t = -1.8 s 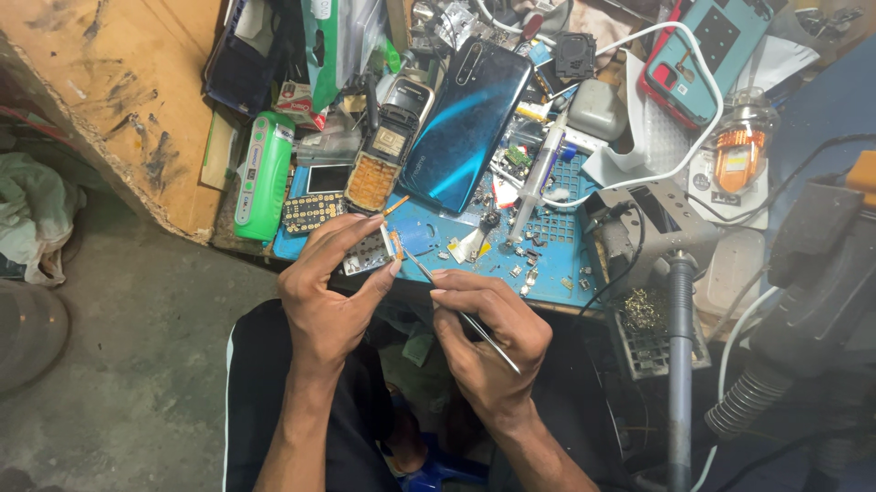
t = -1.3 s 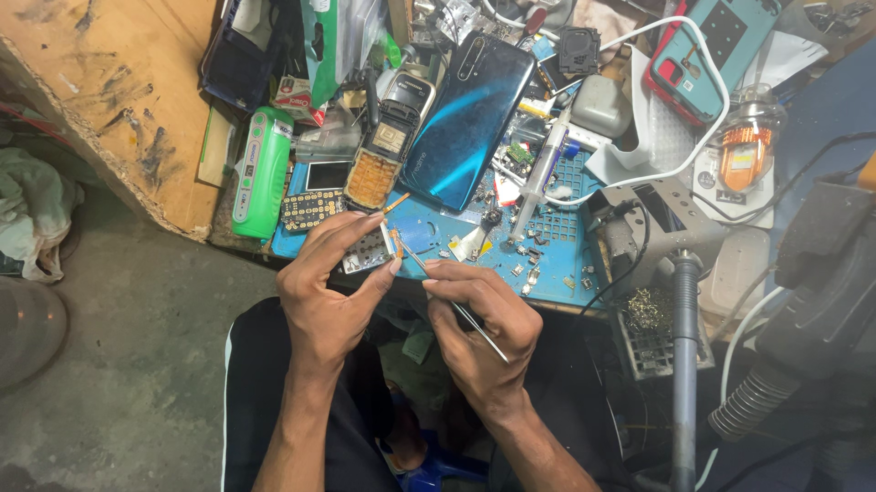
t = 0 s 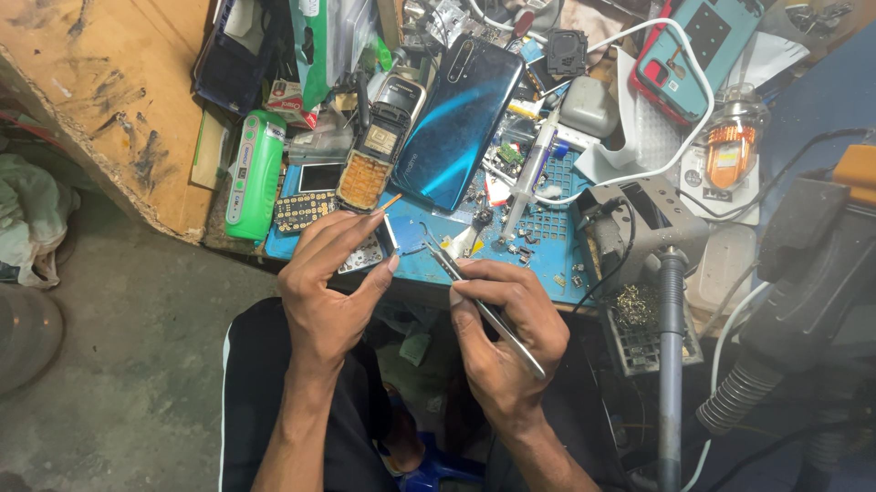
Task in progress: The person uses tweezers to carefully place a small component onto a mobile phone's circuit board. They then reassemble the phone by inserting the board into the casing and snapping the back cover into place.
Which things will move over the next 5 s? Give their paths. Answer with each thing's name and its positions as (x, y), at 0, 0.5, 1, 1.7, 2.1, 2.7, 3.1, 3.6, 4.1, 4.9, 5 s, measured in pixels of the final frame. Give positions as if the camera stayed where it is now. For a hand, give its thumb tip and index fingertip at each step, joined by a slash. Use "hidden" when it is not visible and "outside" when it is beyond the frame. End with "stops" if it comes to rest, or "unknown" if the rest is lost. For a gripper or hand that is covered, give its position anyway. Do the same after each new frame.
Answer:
metal tweezers: (485, 309) (491, 304) (494, 305) (495, 304) (494, 305) (490, 305) (484, 306) (482, 308) (481, 311) (441, 294) (439, 294)
left hand: (394, 262)/(378, 214) (400, 258)/(373, 211) (405, 257)/(369, 209) (405, 261)/(369, 201) (404, 259)/(370, 204) (403, 263)/(360, 203) (371, 254)/(364, 239) (380, 257)/(378, 238) (378, 254)/(367, 240) stops
right hand: (454, 294)/(459, 287) (460, 288)/(465, 284) (463, 289)/(469, 282) (464, 289)/(468, 282) (464, 290)/(468, 283) (459, 292)/(463, 286) (453, 293)/(459, 287) (450, 295)/(456, 291) (449, 296)/(455, 292) (415, 287)/(419, 277) (412, 288)/(418, 278)

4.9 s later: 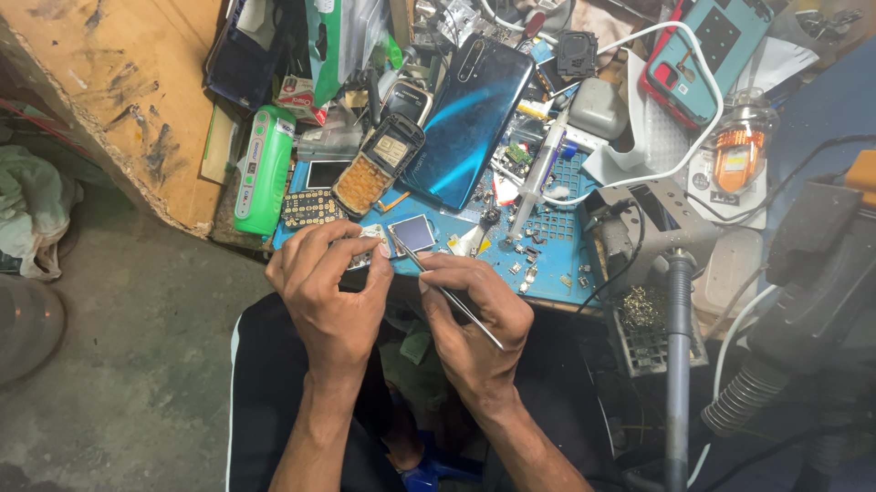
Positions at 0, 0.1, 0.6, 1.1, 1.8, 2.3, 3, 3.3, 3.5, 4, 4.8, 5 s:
metal tweezers: (448, 292) (446, 292) (440, 292) (438, 293) (438, 288) (438, 288) (440, 291) (438, 286) (440, 286) (441, 289) (451, 288) (466, 288)

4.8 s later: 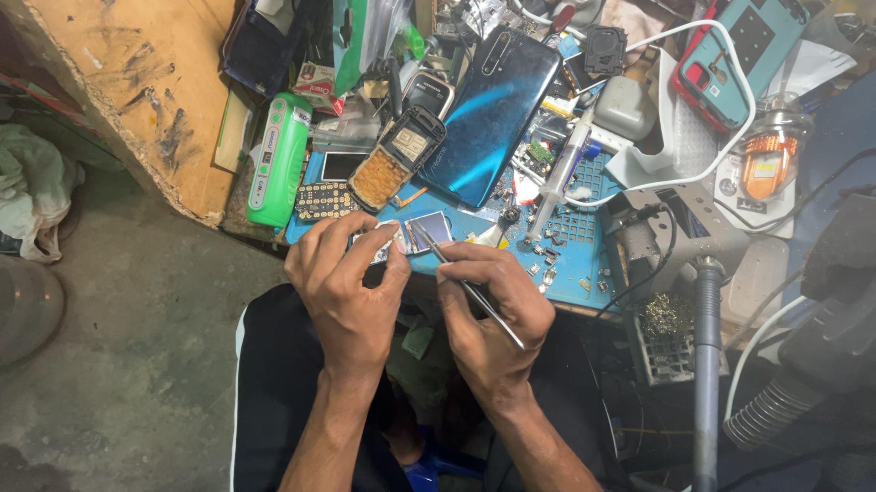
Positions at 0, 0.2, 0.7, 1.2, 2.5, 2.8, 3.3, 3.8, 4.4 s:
metal tweezers: (469, 287) (486, 288) (513, 305) (520, 311) (497, 289) (519, 298) (530, 311) (527, 282) (480, 290)
phone circuit board with screen: (405, 236) (403, 237) (402, 241) (403, 239) (409, 256) (413, 256) (410, 252) (423, 259) (427, 266)
left hand: (402, 245)/(393, 229) (401, 247)/(392, 228) (398, 247)/(389, 230) (408, 269)/(375, 218) (413, 286)/(392, 254) (418, 284)/(383, 250) (370, 275)/(361, 273) (394, 291)/(382, 275) (403, 295)/(392, 284)
right hand: (442, 274)/(446, 266) (454, 274)/(461, 269) (478, 286)/(488, 282) (489, 289)/(493, 282) (485, 293)/(481, 271) (509, 298)/(495, 279) (506, 297)/(504, 283) (500, 282)/(469, 284) (437, 291)/(450, 265)

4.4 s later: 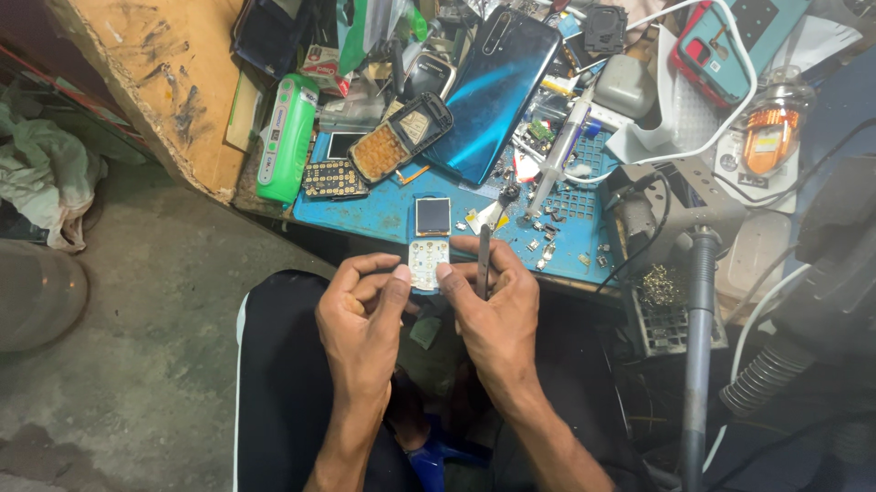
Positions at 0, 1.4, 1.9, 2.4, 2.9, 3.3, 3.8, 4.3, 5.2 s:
metal tweezers: (483, 267) (488, 271) (479, 274) (488, 272) (490, 272) (487, 268) (494, 261) (501, 261) (514, 268)
phone circuit board with screen: (431, 243) (435, 268) (413, 254) (423, 244) (422, 232) (423, 221) stops
black phone front casing with keypad: (401, 139) (401, 139) (401, 139) (401, 139) (401, 139) (401, 139) (401, 136) (413, 148) (460, 267)
left hand: (407, 272)/(397, 262) (418, 276)/(415, 256) (395, 261)/(394, 242) (403, 256)/(397, 231) (427, 284)/(396, 231) (388, 265)/(365, 231) (404, 178)/(379, 105) (410, 196)/(378, 115) (436, 278)/(430, 248)
right hand: (440, 268)/(454, 243) (447, 269)/(447, 266) (440, 280)/(435, 280) (448, 273)/(445, 279) (452, 267)/(450, 262) (470, 260)/(459, 259) (482, 256)/(461, 256) (489, 253)/(469, 256) (484, 260)/(470, 254)

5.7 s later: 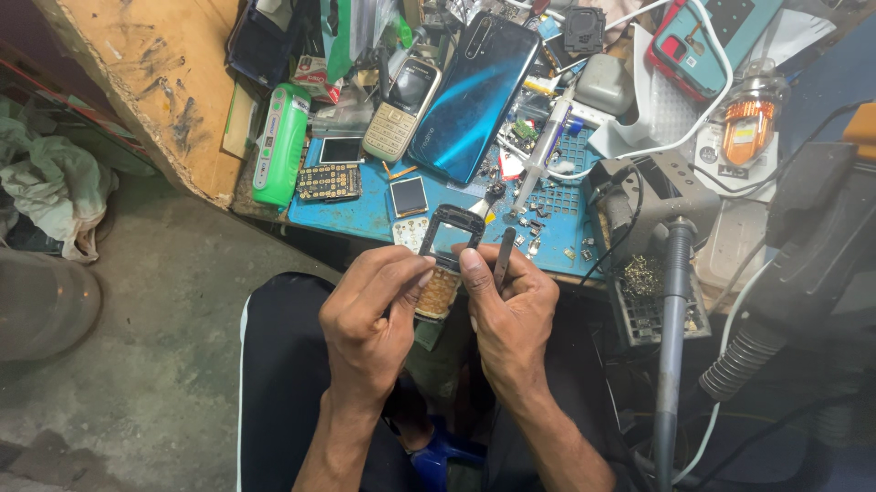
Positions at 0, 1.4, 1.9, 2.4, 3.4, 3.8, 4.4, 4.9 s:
metal tweezers: (502, 264) (517, 261) (515, 266) (509, 273) (488, 265) (484, 265) (486, 271) (471, 277)
black phone front casing with keypad: (445, 262) (458, 251) (459, 252) (451, 250) (412, 243) (408, 243) (376, 238) (389, 254)
left hand: (425, 271)/(428, 256) (462, 280)/(434, 237) (441, 266)/(437, 255) (412, 268)/(418, 261) (401, 257)/(392, 234) (390, 254)/(377, 231) (345, 250)/(388, 199) (388, 258)/(390, 209)
right hand: (467, 255)/(457, 253) (482, 250)/(475, 246) (475, 254)/(476, 254) (456, 267)/(461, 260) (441, 272)/(444, 261) (437, 274)/(440, 263) (443, 276)/(439, 257) (422, 282)/(417, 277)

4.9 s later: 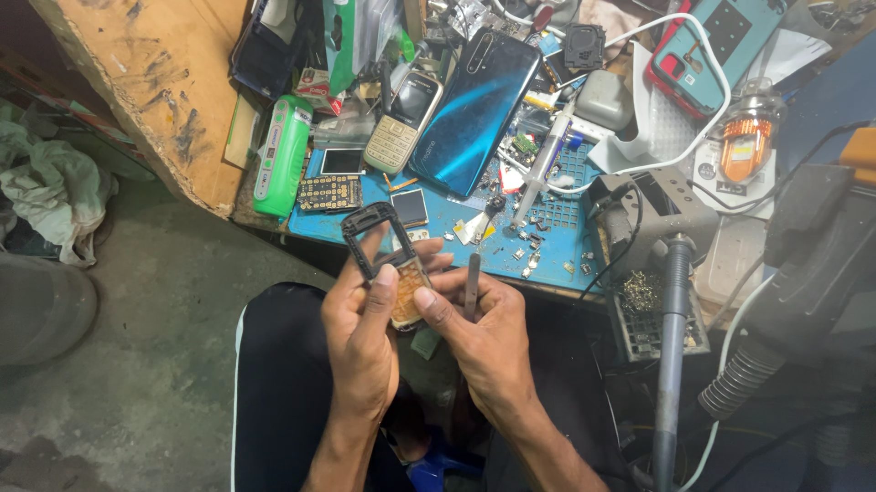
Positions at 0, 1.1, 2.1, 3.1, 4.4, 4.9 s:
metal tweezers: (471, 288) (479, 274) (522, 276) (505, 272) (494, 278) (497, 269)
phone circuit board with screen: (412, 221) (415, 236) (437, 230) (426, 214) (402, 224) (394, 228)
black phone front casing with keypad: (390, 265) (362, 276) (362, 228) (404, 223) (394, 237) (387, 238)
left hand: (389, 270)/(392, 220) (364, 272)/(368, 235) (336, 213)/(335, 166) (387, 201)/(386, 161) (381, 210)/(377, 165) (374, 209)/(371, 163)
right hand: (422, 293)/(417, 288) (432, 269)/(445, 257) (458, 271)/(466, 249) (458, 246)/(465, 235) (433, 269)/(443, 246) (450, 258)/(441, 242)

